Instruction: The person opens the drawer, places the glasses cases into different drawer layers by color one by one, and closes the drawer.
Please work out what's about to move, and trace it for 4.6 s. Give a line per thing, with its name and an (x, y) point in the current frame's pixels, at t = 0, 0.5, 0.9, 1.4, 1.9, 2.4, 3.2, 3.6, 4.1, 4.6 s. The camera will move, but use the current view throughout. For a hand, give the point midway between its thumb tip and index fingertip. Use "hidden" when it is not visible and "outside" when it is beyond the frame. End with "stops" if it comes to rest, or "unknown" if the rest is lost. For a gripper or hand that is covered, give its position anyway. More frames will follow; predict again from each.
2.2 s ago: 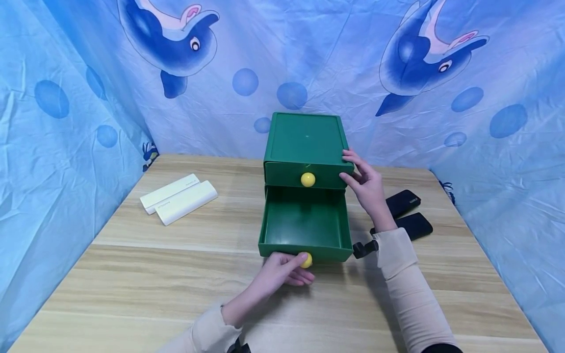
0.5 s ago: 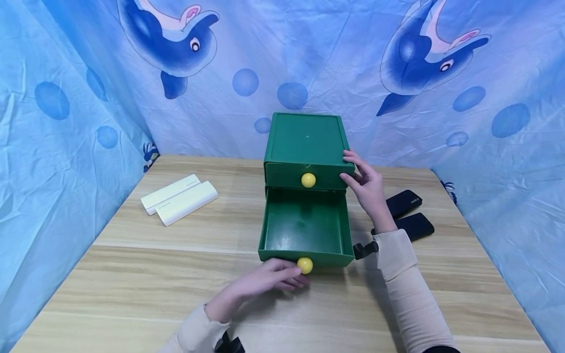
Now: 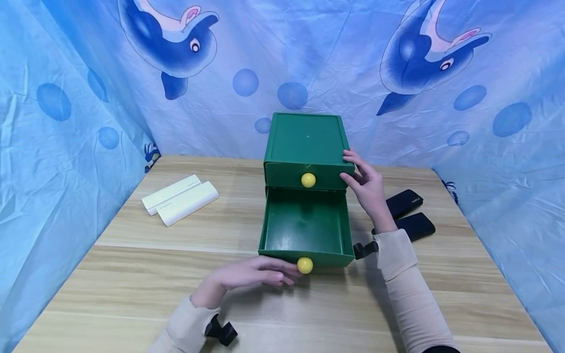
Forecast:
white glasses case: (189, 203) (189, 203) (189, 203) (189, 203) (189, 203) (189, 203) (193, 200) (194, 200) (200, 207) (206, 210)
left hand: (287, 277) (266, 271) (243, 259) (226, 240) (209, 218) (193, 208) (187, 199) (187, 202) (193, 208) (201, 212)

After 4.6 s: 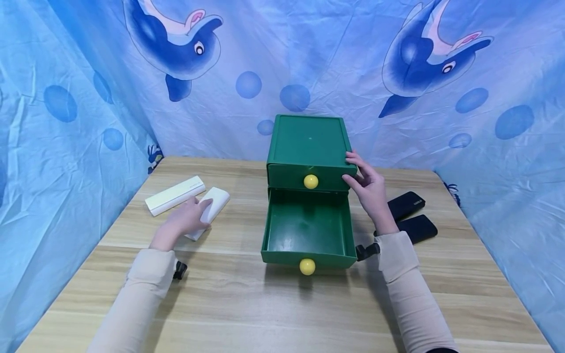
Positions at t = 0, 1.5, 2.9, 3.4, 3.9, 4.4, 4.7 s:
white glasses case: (209, 211) (214, 218) (239, 206) (258, 209) (280, 213) (303, 215) (310, 216)
left hand: (203, 213) (204, 220) (225, 213) (243, 219) (266, 222) (286, 224) (293, 224)

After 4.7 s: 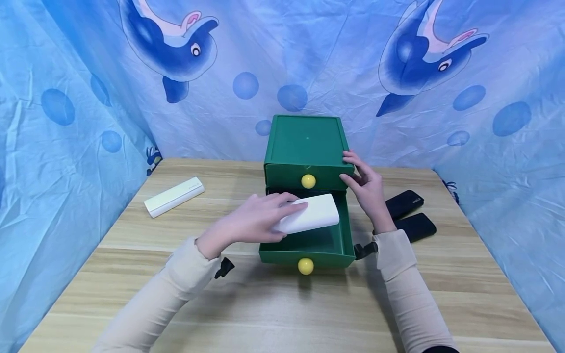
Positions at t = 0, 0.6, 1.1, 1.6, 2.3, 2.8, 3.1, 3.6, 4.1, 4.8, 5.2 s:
left hand: (291, 223) (300, 221) (300, 223) (299, 220) (299, 211) (298, 207) (298, 207) (296, 209) (289, 210) (262, 202) (239, 198)

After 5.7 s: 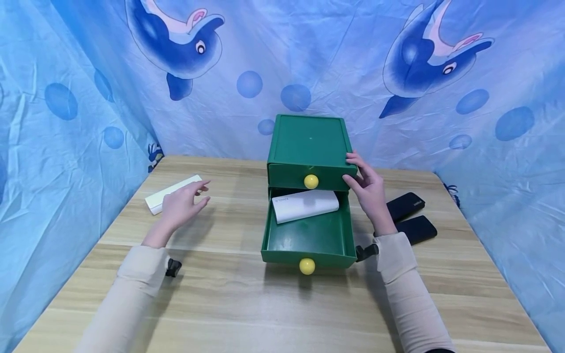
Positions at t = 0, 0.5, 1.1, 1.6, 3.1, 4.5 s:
white glasses case: (173, 191) (181, 193) (181, 191) (181, 192) (186, 198) (196, 195)
left hand: (202, 190) (176, 190) (171, 193) (168, 195) (172, 202) (184, 200)

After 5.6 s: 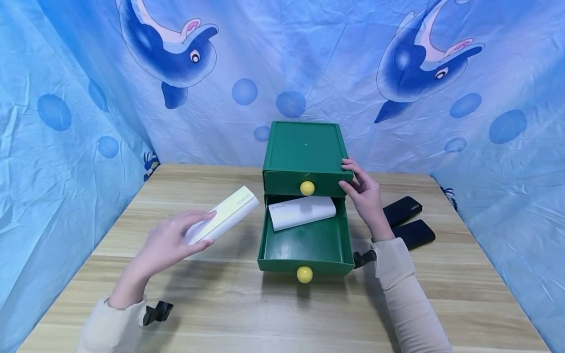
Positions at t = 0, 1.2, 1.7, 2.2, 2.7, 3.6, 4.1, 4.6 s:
white glasses case: (221, 218) (280, 222) (300, 225) (308, 230) (310, 233) (308, 236) stops
left hand: (206, 230) (261, 233) (283, 236) (294, 240) (296, 242) (293, 245) (292, 245) (295, 240)

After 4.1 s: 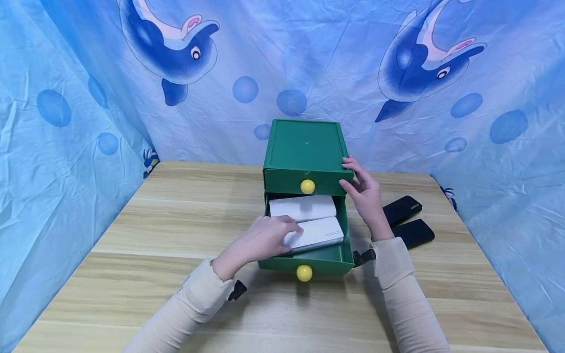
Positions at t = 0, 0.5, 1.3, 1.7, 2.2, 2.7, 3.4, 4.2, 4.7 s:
green drawer with yellow knob: (305, 254) (305, 254) (305, 254) (305, 254) (305, 254) (305, 254) (304, 251) (303, 243) (304, 234)
left hand: (292, 244) (295, 239) (294, 250) (292, 279) (288, 308) (294, 303) (300, 292) (302, 268) (303, 256)

